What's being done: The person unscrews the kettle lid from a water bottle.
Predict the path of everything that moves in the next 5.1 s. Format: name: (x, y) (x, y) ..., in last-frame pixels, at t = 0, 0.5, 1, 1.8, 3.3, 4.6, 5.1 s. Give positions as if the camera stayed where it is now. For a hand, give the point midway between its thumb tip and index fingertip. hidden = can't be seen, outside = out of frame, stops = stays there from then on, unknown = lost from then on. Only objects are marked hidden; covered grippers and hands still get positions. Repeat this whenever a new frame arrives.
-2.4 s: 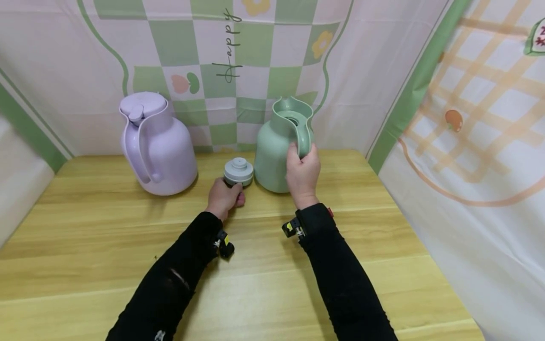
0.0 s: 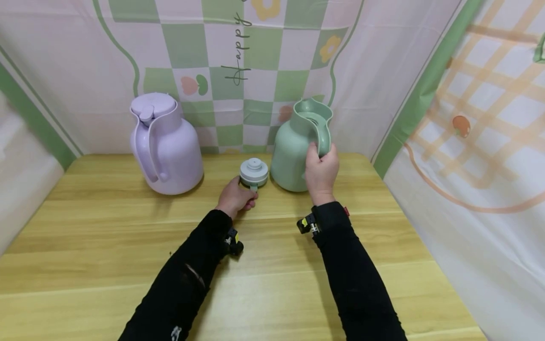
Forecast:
left hand: (260, 185) (259, 182) (260, 183) (266, 185) (263, 182) (235, 183) (231, 194)
right hand: (327, 149) (331, 149) (332, 148) (332, 149) (332, 149) (298, 169) (259, 194)

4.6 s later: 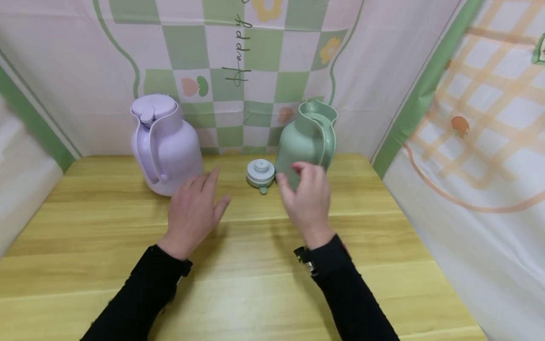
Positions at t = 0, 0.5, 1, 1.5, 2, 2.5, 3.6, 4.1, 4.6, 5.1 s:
left hand: (236, 184) (232, 195) (231, 195) (219, 179) (155, 146) (110, 134) (129, 135) (142, 137) stops
right hand: (299, 170) (260, 195) (258, 195) (248, 183) (239, 162) (229, 146) (227, 124) (222, 126) (211, 128) (204, 129)

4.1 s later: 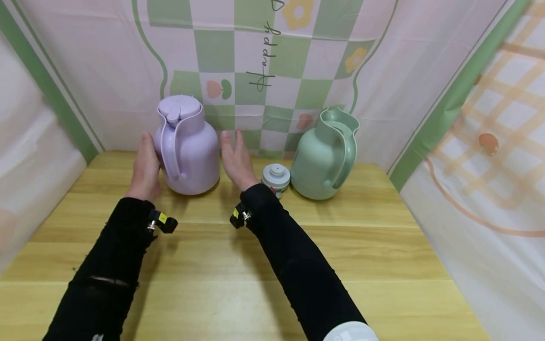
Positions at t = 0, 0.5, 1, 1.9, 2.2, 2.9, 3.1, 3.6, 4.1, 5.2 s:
purple kettle: (188, 152) (188, 152) (187, 152) (190, 154) (192, 156) (198, 161) (200, 162) (203, 166) (206, 168) (216, 177)
purple kettle lid: (179, 107) (179, 107) (179, 107) (183, 110) (185, 111) (193, 116) (195, 117) (198, 121) (201, 123) (212, 131)
left hand: (166, 136) (169, 139) (168, 137) (169, 138) (174, 143) (178, 148) (180, 149) (185, 152) (187, 152) (198, 157)
right hand: (244, 129) (232, 130) (225, 131) (229, 133) (231, 134) (241, 140) (243, 139) (244, 143) (247, 146) (257, 154)

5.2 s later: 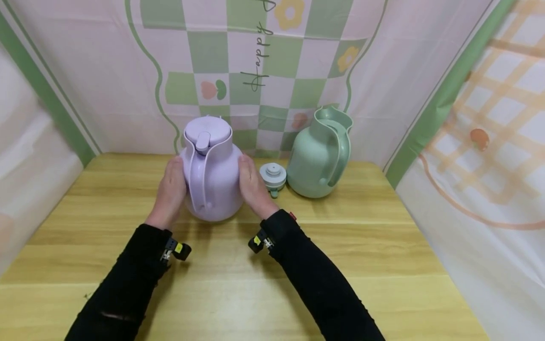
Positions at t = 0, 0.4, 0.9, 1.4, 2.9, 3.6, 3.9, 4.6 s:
purple kettle: (211, 176) (215, 180) (220, 182) (223, 185) (226, 188) (232, 192) (235, 193) (245, 194)
purple kettle lid: (207, 131) (212, 134) (217, 138) (221, 140) (224, 143) (232, 148) (235, 148) (245, 149)
left hand: (194, 157) (197, 160) (202, 162) (204, 163) (207, 162) (212, 167) (215, 169) (223, 170)
right hand: (253, 153) (256, 155) (261, 158) (265, 161) (270, 164) (276, 166) (279, 167) (288, 168)

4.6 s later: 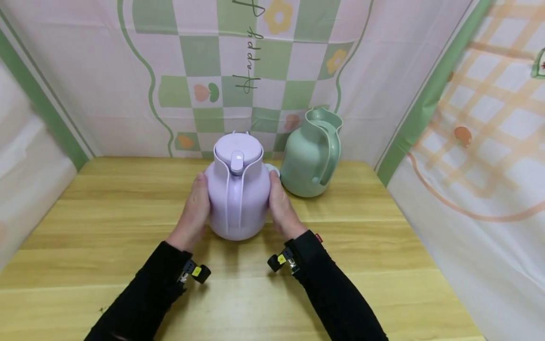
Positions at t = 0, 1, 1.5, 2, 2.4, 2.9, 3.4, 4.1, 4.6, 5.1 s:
purple kettle lid: (238, 150) (245, 150) stops
left hand: (216, 170) (223, 170) (223, 170) (222, 170) (222, 170) (224, 170) (225, 170) (228, 171) (222, 157) (235, 132)
right hand: (281, 168) (286, 168) (290, 166) (292, 170) (271, 194) (244, 203) (243, 202) (251, 200) stops

